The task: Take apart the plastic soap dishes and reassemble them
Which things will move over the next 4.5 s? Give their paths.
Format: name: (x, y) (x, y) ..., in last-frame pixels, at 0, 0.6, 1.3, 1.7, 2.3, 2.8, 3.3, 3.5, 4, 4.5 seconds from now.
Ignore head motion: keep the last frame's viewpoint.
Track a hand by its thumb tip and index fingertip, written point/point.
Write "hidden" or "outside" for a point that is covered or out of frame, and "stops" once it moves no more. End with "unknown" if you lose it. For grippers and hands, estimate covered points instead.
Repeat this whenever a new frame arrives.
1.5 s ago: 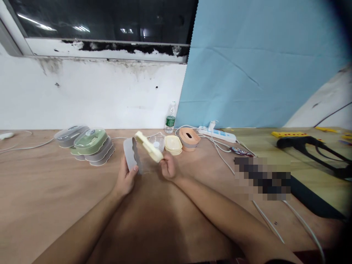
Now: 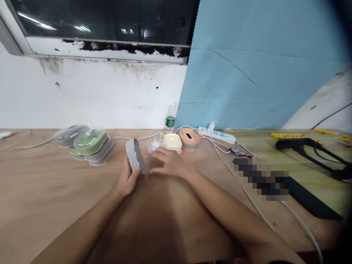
gray soap dish shell: (135, 156) (175, 120) (188, 133) stops
green soap dish shell: (90, 144) (90, 144) (112, 151) (123, 155) (139, 170) (140, 171) (141, 170) (141, 171) (142, 170) (142, 167)
clear soap dish lid: (90, 137) (90, 137) (112, 145) (124, 149) (141, 164) (159, 154) (155, 142) stops
left hand: (139, 167)/(135, 152) (116, 154)/(104, 142) unknown
right hand: (152, 168)/(151, 158) (183, 133)/(180, 130) (195, 138)/(192, 138) (193, 136)/(192, 135) (149, 180)/(145, 158) (163, 151)/(163, 146) (165, 151)/(165, 145) (159, 151)/(159, 148) (158, 150)/(158, 149) (154, 159)/(153, 154)

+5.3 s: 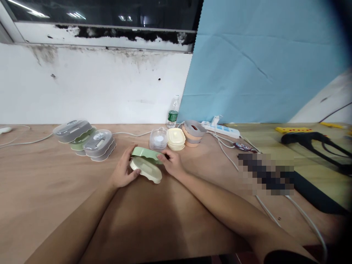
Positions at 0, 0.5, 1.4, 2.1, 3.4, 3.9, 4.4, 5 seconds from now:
green soap dish shell: (147, 154) (146, 158) (190, 110) (195, 125) stops
cream soap dish tray: (146, 170) (143, 180) (145, 181) (145, 181) (144, 170) (150, 153) (180, 135) (177, 135)
left hand: (141, 169)/(137, 146) (133, 159)/(134, 149) (139, 165)/(140, 159) (144, 172)/(145, 164) (145, 184)/(142, 152) (138, 169)/(133, 147) (102, 145)/(92, 138) (107, 144)/(90, 139)
right hand: (158, 155)/(159, 159) (161, 156)/(158, 155) (193, 126)/(197, 123) (202, 130)/(203, 128) (156, 173)/(153, 161) (164, 157)/(166, 154) (185, 137)/(183, 141) (183, 138)/(179, 145)

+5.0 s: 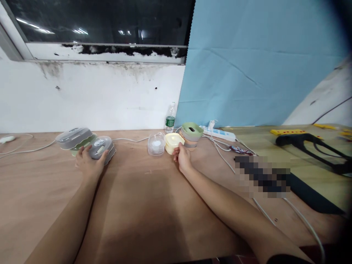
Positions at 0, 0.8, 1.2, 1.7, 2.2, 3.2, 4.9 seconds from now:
gray soap dish shell: (101, 149) (100, 149) (136, 161) (145, 171) (144, 171) (145, 170) (136, 154)
clear soap dish lid: (101, 143) (100, 143) (137, 155) (145, 163) (155, 149) (157, 143) (157, 140)
left hand: (107, 150)/(91, 145) (108, 152)/(90, 146) (135, 170)/(129, 154) (142, 181)/(136, 153) (143, 181)/(138, 154) (143, 180)/(139, 155) (127, 156)/(138, 153)
right hand: (179, 143)/(176, 150) (171, 147)/(170, 155) (157, 167)/(157, 153) (160, 168)/(156, 156) (166, 149)/(170, 139) (162, 148)/(162, 142) (170, 149)/(173, 147)

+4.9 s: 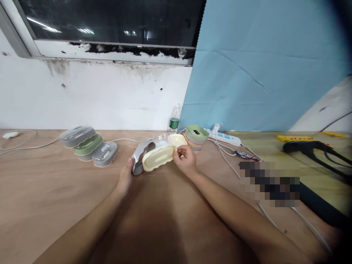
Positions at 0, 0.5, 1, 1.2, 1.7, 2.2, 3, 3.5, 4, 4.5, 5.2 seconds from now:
gray soap dish shell: (140, 155) (145, 160) (148, 158) (149, 165) (205, 122) (195, 127) (196, 130) stops
cream soap dish tray: (158, 157) (170, 131) (153, 133) (153, 133) (153, 133) (155, 133) (181, 132) (182, 138) (179, 140) stops
gray soap dish shell: (105, 156) (105, 156) (105, 156) (105, 156) (105, 156) (105, 156) (105, 156) (105, 156) (105, 156) (111, 151) (144, 179)
clear soap dish lid: (105, 150) (105, 150) (105, 150) (105, 150) (105, 150) (105, 150) (105, 150) (105, 150) (105, 150) (110, 146) (143, 172)
left hand: (131, 157)/(141, 154) (134, 160)/(143, 157) (131, 158)/(144, 159) (132, 155)/(151, 164) (146, 132)/(146, 132) (150, 138)/(149, 138) (181, 139)/(180, 137) (187, 147)/(184, 144) (172, 147)/(172, 140) (118, 154)/(111, 148) (141, 188)/(145, 165)
right hand: (175, 152)/(177, 150) (189, 142)/(186, 142) (163, 156)/(156, 140) (166, 172)/(156, 163) (200, 126)/(202, 127) (194, 133)/(195, 133) (195, 128)/(195, 126) (197, 126)/(197, 123) (184, 133)/(184, 135) (153, 186)/(154, 186) (155, 186)/(151, 166)

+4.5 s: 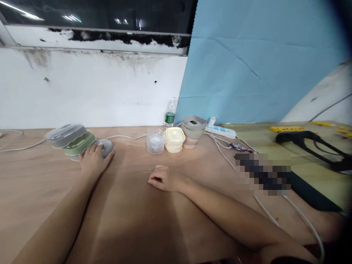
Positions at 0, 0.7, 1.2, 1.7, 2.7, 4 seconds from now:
gray soap dish shell: (105, 150) (140, 177) (140, 175) (142, 176) (136, 160) (131, 157)
clear soap dish lid: (104, 144) (139, 170) (132, 152) (137, 148) (157, 137) (157, 137)
left hand: (113, 153)/(105, 146) (138, 186)/(140, 163) (128, 167)/(127, 148) (136, 172)/(136, 154) (135, 169)/(133, 155) (126, 161)/(130, 159)
right hand: (150, 183)/(150, 184) (152, 183)/(147, 164) (156, 170)/(156, 155) (147, 159)/(144, 158) (153, 166)/(151, 154) (163, 149)/(161, 145)

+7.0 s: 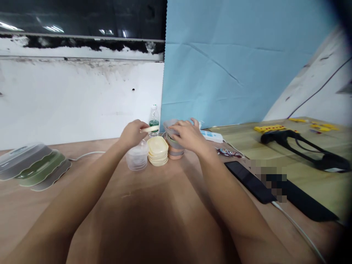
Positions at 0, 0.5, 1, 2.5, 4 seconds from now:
cream soap dish tray: (150, 129) (158, 141) stops
gray soap dish with cream tray: (22, 163) (22, 163) (22, 163) (133, 200) (132, 196)
clear soap dish lid: (19, 154) (19, 154) (19, 154) (130, 193) (128, 157)
left hand: (145, 132)/(148, 129) (158, 153)/(158, 149) (81, 147)/(75, 140) (126, 223)/(121, 180) (125, 220)/(122, 181)
right hand: (174, 133)/(169, 128) (172, 129)/(168, 124) (130, 215)/(128, 215) (140, 202)/(138, 175) (140, 152)/(136, 145)

